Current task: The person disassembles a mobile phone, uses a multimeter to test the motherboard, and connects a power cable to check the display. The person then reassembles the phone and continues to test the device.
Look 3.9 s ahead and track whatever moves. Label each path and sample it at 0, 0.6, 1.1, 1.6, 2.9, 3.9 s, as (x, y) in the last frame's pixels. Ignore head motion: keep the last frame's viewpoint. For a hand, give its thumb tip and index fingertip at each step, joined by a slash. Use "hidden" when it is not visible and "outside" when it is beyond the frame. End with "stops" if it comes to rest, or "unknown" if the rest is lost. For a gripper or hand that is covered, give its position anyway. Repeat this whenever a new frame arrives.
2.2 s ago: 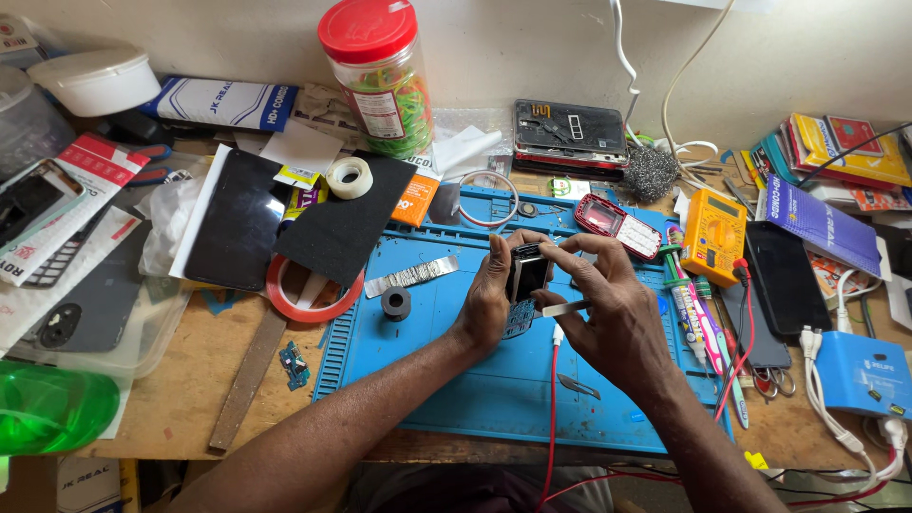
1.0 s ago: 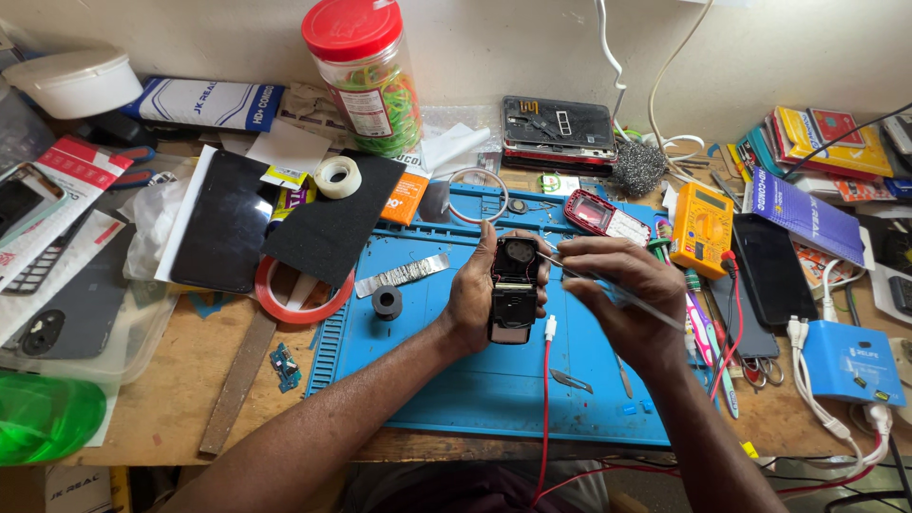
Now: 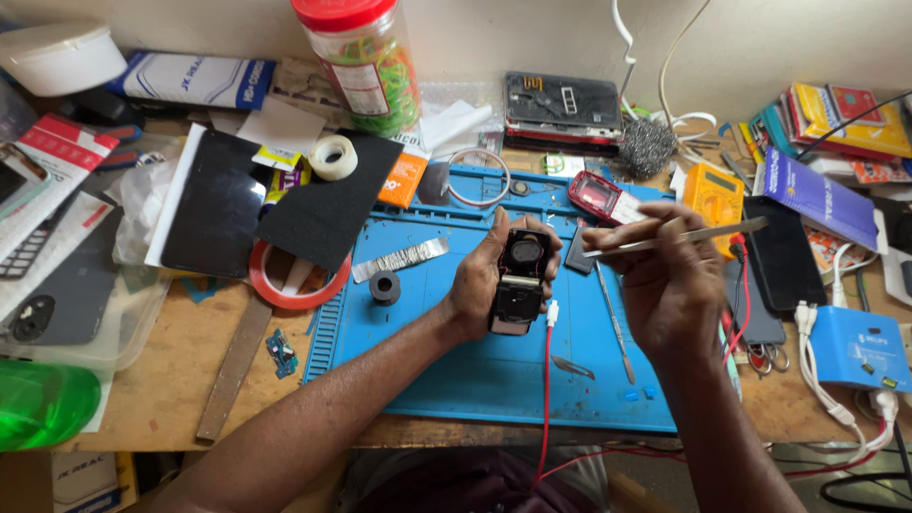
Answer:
black phone inner housing: (524, 261) (530, 248) (526, 251) (524, 250) (454, 289) (415, 254)
blue phone motherboard with display: (516, 302) (539, 272) (543, 273) (543, 272) (489, 317) (475, 288)
metal tweezers: (675, 238) (619, 260) (583, 274) hidden (513, 275) (518, 251)
left hand: (497, 208)/(554, 247) (508, 233)/(550, 223) (506, 230)/(542, 219) (501, 220)/(540, 214) (463, 289)/(474, 270) (425, 241)/(438, 228)
right hand: (668, 233)/(645, 220) (517, 298)/(547, 245) (527, 290)/(552, 243) (526, 286)/(554, 237) (494, 294)/(482, 286) (492, 282)/(480, 279)

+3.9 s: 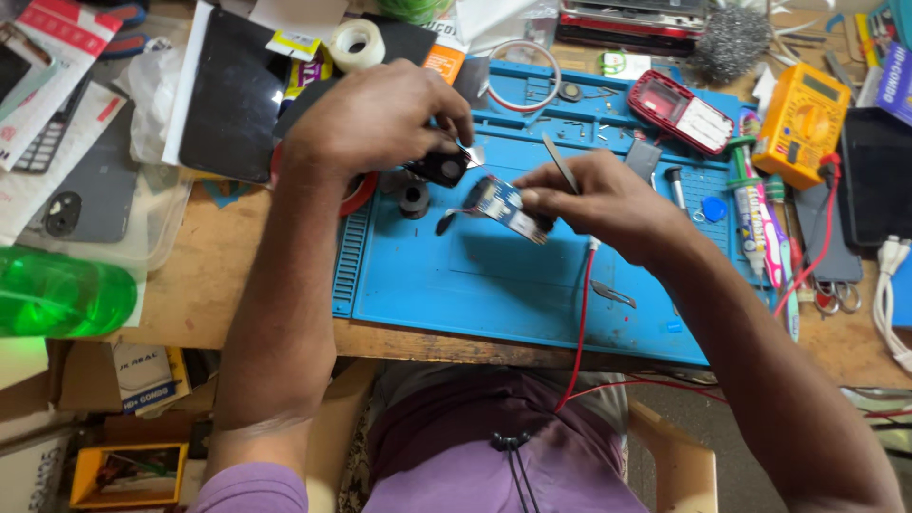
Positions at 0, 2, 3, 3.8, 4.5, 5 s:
black phone inner housing: (439, 165) hidden (423, 146) stops
blue phone motherboard with display: (507, 208) hidden (528, 259) (519, 248) (526, 252) (527, 252)
metal tweezers: (561, 165) (613, 234) stops
yellow soldering iron: hidden outside (726, 334) (641, 389) (670, 300) (653, 305)
red charging cable with white plug: (583, 321) (583, 321) (583, 321) (615, 367) (617, 384) (617, 384)
right hand: (528, 202)/(514, 199) outside (668, 310)/(674, 295) (598, 380)/(606, 354) (615, 281)/(621, 261) (599, 286)/(604, 272)

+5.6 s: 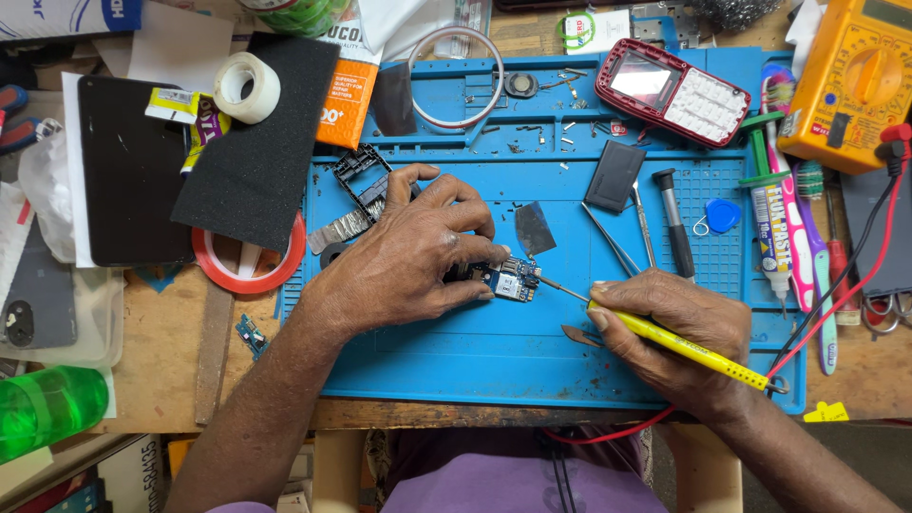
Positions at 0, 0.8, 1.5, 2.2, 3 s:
yellow soldering iron: (661, 336) (657, 339) (658, 342) stops

